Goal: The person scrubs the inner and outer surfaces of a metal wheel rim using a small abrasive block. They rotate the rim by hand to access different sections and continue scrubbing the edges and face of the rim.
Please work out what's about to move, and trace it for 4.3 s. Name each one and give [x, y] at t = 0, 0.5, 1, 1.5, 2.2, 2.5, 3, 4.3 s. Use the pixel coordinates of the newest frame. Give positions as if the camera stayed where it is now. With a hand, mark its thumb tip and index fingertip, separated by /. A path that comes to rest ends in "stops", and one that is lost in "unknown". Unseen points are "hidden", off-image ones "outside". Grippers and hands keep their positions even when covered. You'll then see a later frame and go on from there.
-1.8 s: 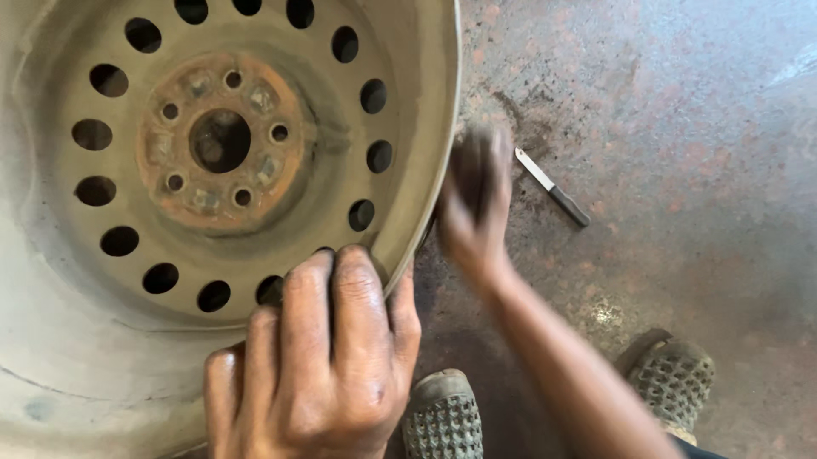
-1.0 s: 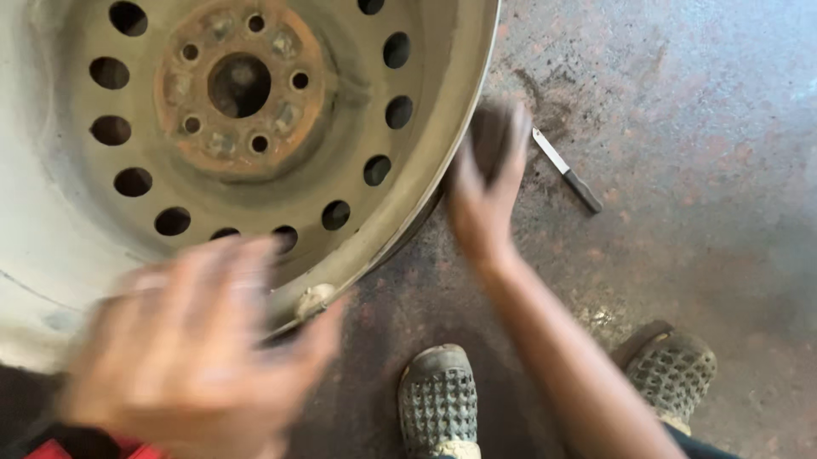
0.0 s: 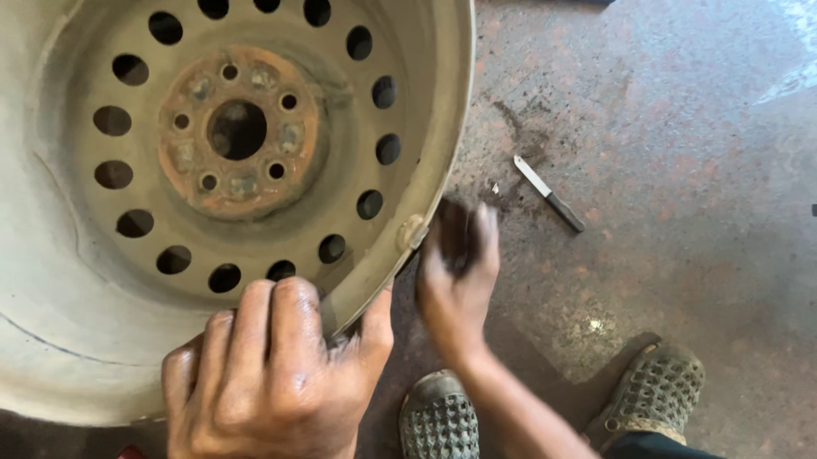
steel wheel rim: [223, 147] [233, 144] [229, 159] [227, 153] [227, 148] [217, 164] [201, 163] [205, 135]
dark brown abrasive block: [453, 232] [479, 135] [512, 178] [468, 160] [464, 157] [473, 129] [445, 236] hidden
left hand: [369, 257]/[309, 319] [376, 252]/[308, 329] [384, 242]/[302, 321] [387, 251]/[302, 333] [370, 249]/[301, 331] [376, 247]/[299, 325] [383, 239]/[305, 327] [373, 223]/[296, 265]
right hand: [435, 198]/[453, 172] [444, 140]/[455, 112] [481, 175]/[482, 154] [477, 178]/[440, 142] [457, 147]/[439, 132] [451, 109]/[440, 105] [448, 209]/[424, 194] outside

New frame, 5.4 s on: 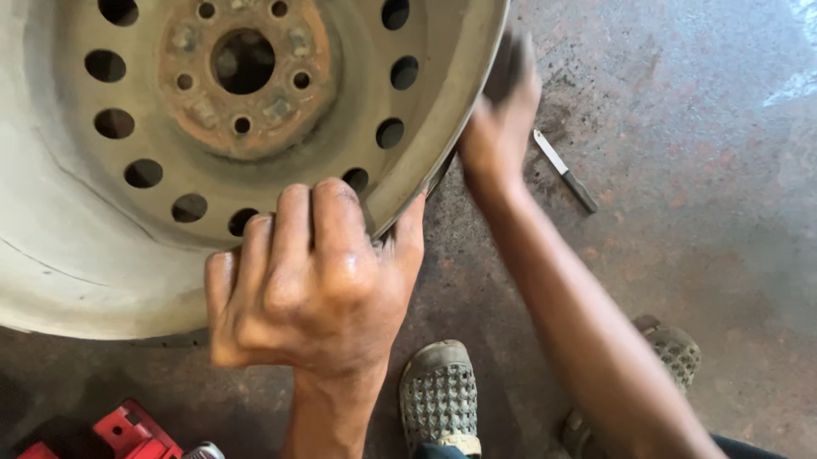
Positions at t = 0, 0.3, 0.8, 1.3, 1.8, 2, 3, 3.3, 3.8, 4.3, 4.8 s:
steel wheel rim: [236, 89] [225, 91] [219, 98] [238, 100] [264, 85] [257, 74] [231, 91] [170, 57] [284, 102] [463, 132] [657, 143]
dark brown abrasive block: [503, 70] [513, 83] [452, 202] [480, 142] [518, 39] [466, 190] outside outside [569, 101] [590, 196] outside
left hand: [397, 164]/[335, 217] [406, 166]/[348, 220] [393, 180]/[352, 214] [381, 191]/[333, 209] [341, 257]/[223, 272] [399, 199]/[315, 250] outside outside [2, 178]/outside [647, 186]/[645, 173] outside
right hand: [450, 74]/[470, 54] [461, 96]/[497, 65] [463, 181]/[461, 169] [450, 120]/[456, 120] [471, 55]/[480, 38] [445, 169]/[477, 135] outside outside [569, 74]/[603, 63] [582, 177]/[574, 175] [806, 167]/[784, 159]

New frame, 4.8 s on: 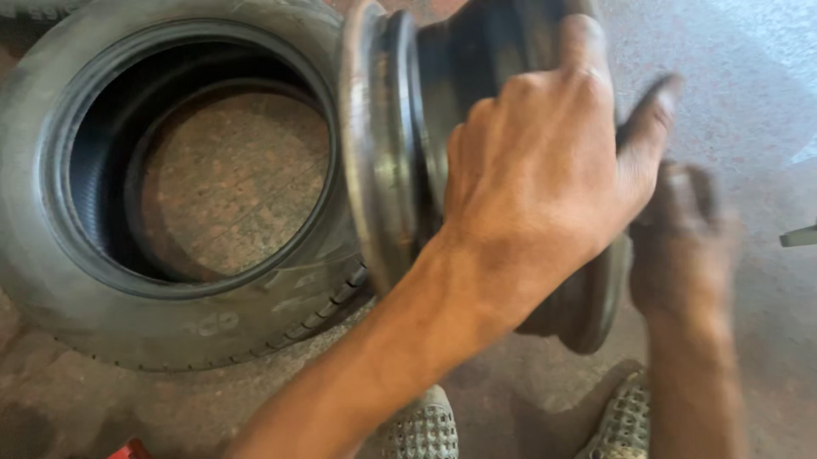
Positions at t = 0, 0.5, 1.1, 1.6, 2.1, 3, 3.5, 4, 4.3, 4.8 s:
steel wheel rim: [485, 159] [579, 124] [606, 95] [565, 116] [562, 135] [572, 131] [570, 120] [576, 129] [610, 155] [735, 158]
dark brown abrasive block: [683, 194] outside [570, 223] [544, 160] [548, 23] [557, 28] [559, 60] outside [783, 108] outside
left hand: [646, 105]/[568, 41] [494, 86]/[502, 78] [518, 116]/[518, 71] [490, 129]/[485, 80] [498, 170]/[491, 117] [511, 184]/[499, 128] [503, 182]/[491, 123] [511, 195]/[494, 135] [585, 216]/[562, 121] [649, 57]/outside
right hand: [667, 181]/[656, 178] [777, 96]/[783, 106] [541, 207]/[565, 202] [519, 124]/[528, 149] [519, 20]/outside [529, 21]/[554, 6] [540, 36]/[556, 26] outside [742, 58]/[788, 76] outside

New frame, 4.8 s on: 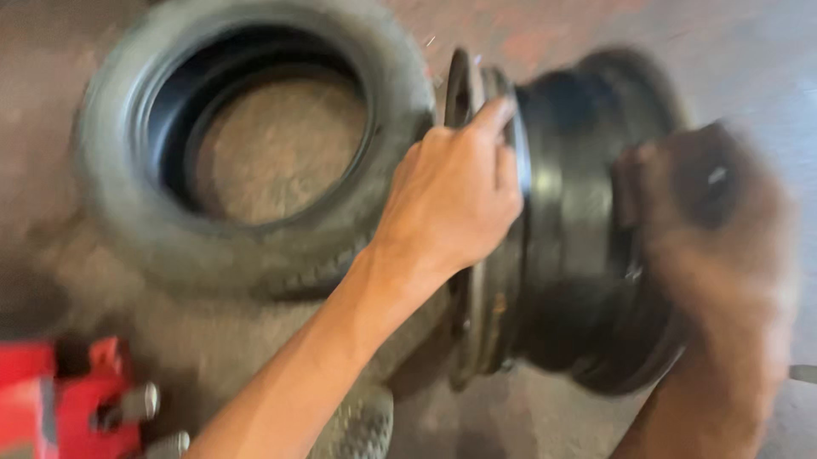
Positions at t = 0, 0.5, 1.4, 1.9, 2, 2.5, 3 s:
steel wheel rim: [568, 223] [520, 209] [529, 262] [515, 259] [513, 266] [494, 254] [490, 233]
dark brown abrasive block: [689, 179] [696, 150] [538, 199] [527, 324] [530, 254] [495, 286] [495, 242]
left hand: [501, 135]/[508, 94] [422, 100]/[423, 98] [479, 249]/[459, 184] [454, 247]/[447, 185] [451, 252]/[451, 192] [421, 231]/[430, 181] [408, 206]/[421, 157]
right hand: [639, 148]/[659, 152] [634, 130]/[626, 146] [505, 210]/[521, 216] [498, 297]/[515, 320] [499, 243]/[525, 263] [472, 251]/[478, 261] [469, 217]/[486, 237]

